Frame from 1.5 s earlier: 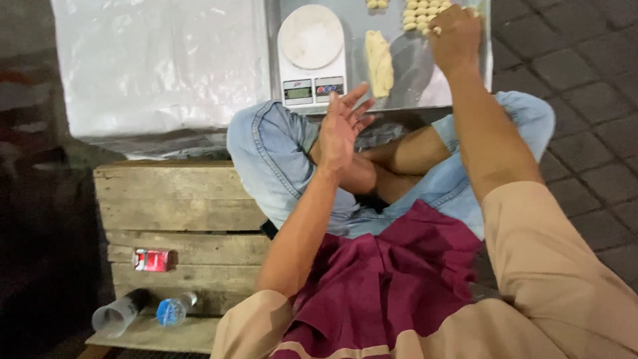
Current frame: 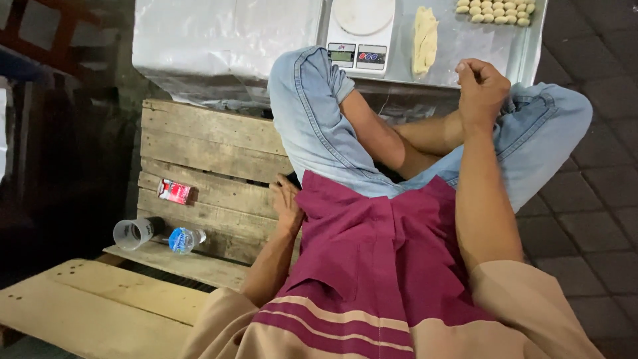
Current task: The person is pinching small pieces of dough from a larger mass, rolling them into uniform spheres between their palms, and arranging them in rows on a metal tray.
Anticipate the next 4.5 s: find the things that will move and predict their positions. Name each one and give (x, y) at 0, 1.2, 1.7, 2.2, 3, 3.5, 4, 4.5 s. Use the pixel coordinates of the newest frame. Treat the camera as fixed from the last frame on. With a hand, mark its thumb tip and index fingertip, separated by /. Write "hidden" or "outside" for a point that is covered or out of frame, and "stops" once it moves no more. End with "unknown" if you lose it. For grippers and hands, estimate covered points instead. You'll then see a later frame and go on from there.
large dough lump: (425, 41) (425, 41) (425, 41) (422, 50) (420, 28) stops
small dough ball: hidden hidden hidden hidden (429, 48) (431, 21) (396, 15) (366, 10)
left hand: (291, 187)/(281, 178) (267, 80)/(256, 69) (375, 49)/(375, 58) unknown
right hand: (463, 66)/(459, 64) (457, 71)/(458, 80) (449, 68)/(447, 59) (422, 66)/(433, 63) (431, 55)/(434, 56) (434, 24)/(436, 23) (420, 55)/(434, 50) (433, 47)/(428, 47)

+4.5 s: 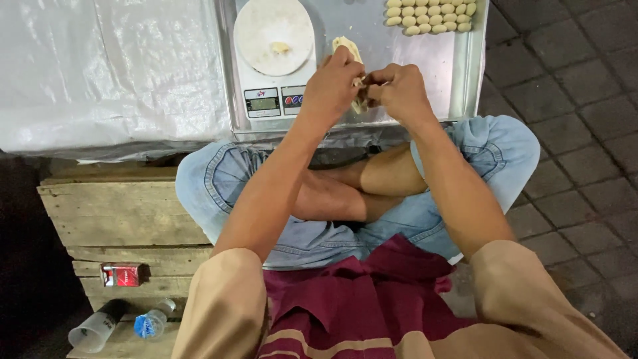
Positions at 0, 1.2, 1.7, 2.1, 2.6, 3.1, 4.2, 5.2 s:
large dough lump: (352, 72) (355, 75) (347, 97) stops
small dough ball: (280, 47) (286, 45) (361, 54) (367, 52) (365, 64) (364, 55) (363, 57) (370, 49)
left hand: (354, 84)/(358, 78) (274, 54)/(282, 48) (356, 55)/(358, 46) (355, 60)/(361, 43) (344, 51)/(352, 40) (333, 69)/(339, 62) (335, 68)/(342, 65) (366, 51)/(363, 44)
right hand: (369, 92)/(363, 91) (347, 97)/(364, 68) (357, 63)/(363, 50) (363, 58)/(368, 50) (367, 67)/(367, 62) (366, 59)/(369, 54) (364, 58)/(370, 57) (369, 56)/(372, 49)

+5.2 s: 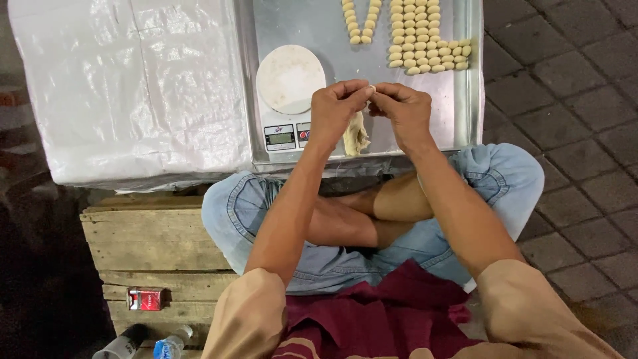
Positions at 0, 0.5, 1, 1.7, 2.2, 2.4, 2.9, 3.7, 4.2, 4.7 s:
small dough ball: (371, 89) (366, 98) (369, 88) (367, 97) (350, 90) (346, 86) hidden hidden hidden hidden
left hand: (367, 91)/(365, 85) (365, 89)/(366, 99) (368, 91)/(367, 81) (363, 89)/(370, 104) (362, 88)/(359, 88) (354, 84)/(358, 83) (332, 73)/(352, 81) (386, 109)/(393, 95) (360, 79)/(382, 76) (365, 80)/(390, 80)
right hand: (371, 94)/(374, 88) (368, 100)/(373, 87) (373, 88)/(372, 83) (367, 101)/(371, 93) (379, 89)/(377, 74) (378, 89)/(373, 80) (378, 88)/(372, 83) (421, 104)/(395, 70) (385, 123)/(400, 51) (388, 145)/(392, 58)

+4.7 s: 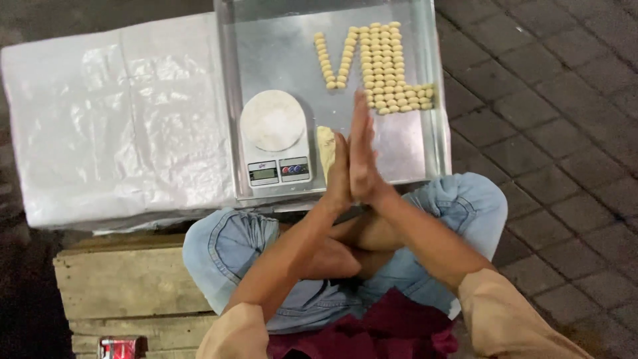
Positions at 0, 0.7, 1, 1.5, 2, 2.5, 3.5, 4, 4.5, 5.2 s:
large dough lump: (326, 152) (326, 152) (326, 152) (326, 152) (326, 152) (326, 152) (324, 155) (328, 157) (321, 158) (310, 167)
small dough ball: hidden hidden hidden (342, 158) (358, 114) (373, 112) stops
small dough piece: hidden hidden hidden hidden hidden hidden hidden hidden (342, 131) (282, 124)
left hand: (339, 122)/(362, 121) (335, 103)/(351, 94) (348, 127)/(356, 116) (327, 126)/(357, 122) (306, 115)/(330, 106) (298, 113)/(318, 109) (327, 152)/(315, 140) (323, 150)/(315, 140) (319, 150)/(315, 139) (268, 131)/(282, 121)
right hand: (361, 179)/(361, 104) (364, 175)/(364, 109) (372, 150)/(370, 101) (378, 125)/(378, 94) (359, 122)/(361, 111) (374, 113)/(375, 107) (327, 147)/(333, 142) (333, 144)/(334, 142) (339, 131)/(339, 130) (352, 130)/(348, 128)

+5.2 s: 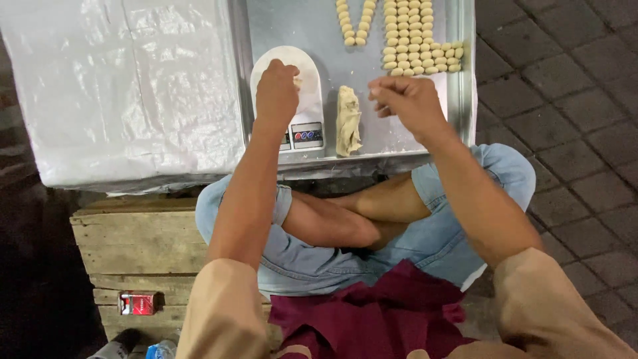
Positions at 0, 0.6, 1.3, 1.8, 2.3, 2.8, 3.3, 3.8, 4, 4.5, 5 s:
small dough piece: (297, 81) (331, 103) (357, 114) (368, 100) (368, 96) (366, 103) (367, 96) stops
left hand: (282, 88)/(297, 78) (316, 93)/(317, 88) (356, 118)/(351, 111) (361, 101)/(361, 96) (366, 96)/(365, 89) (362, 93)/(362, 93) (367, 101)/(369, 87) (362, 92)/(368, 89) (362, 90)/(357, 86) (365, 93)/(376, 92) (365, 94)/(369, 87)
right hand: (375, 88)/(371, 86) (349, 102)/(353, 90) (365, 122)/(368, 110) (373, 104)/(373, 98) (371, 100)/(372, 96) (372, 104)/(374, 95) (372, 98)/(372, 92) (371, 98)/(370, 86) (375, 96)/(375, 91) (371, 98)/(373, 90) (376, 94)/(373, 92)

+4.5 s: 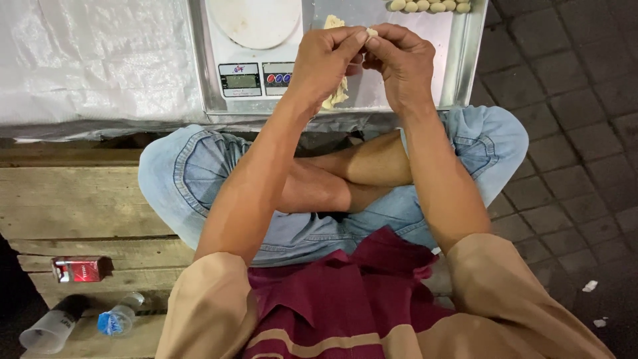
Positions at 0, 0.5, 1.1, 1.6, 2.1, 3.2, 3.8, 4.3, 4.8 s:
left hand: (364, 33)/(376, 33) (363, 35)/(368, 26) (362, 30)/(371, 27) (352, 38)/(365, 32) (358, 39)/(371, 25) (359, 24)/(359, 32) (360, 25)/(364, 19) (360, 25)/(358, 34) (357, 29)/(358, 21)
right hand: (369, 41)/(371, 30) (376, 36)/(371, 33) (373, 38)/(369, 35) (365, 40)/(366, 30) (371, 39)/(367, 38) (365, 41)/(364, 22) (365, 31)/(361, 23) (370, 36)/(371, 21) (364, 34)/(360, 24)

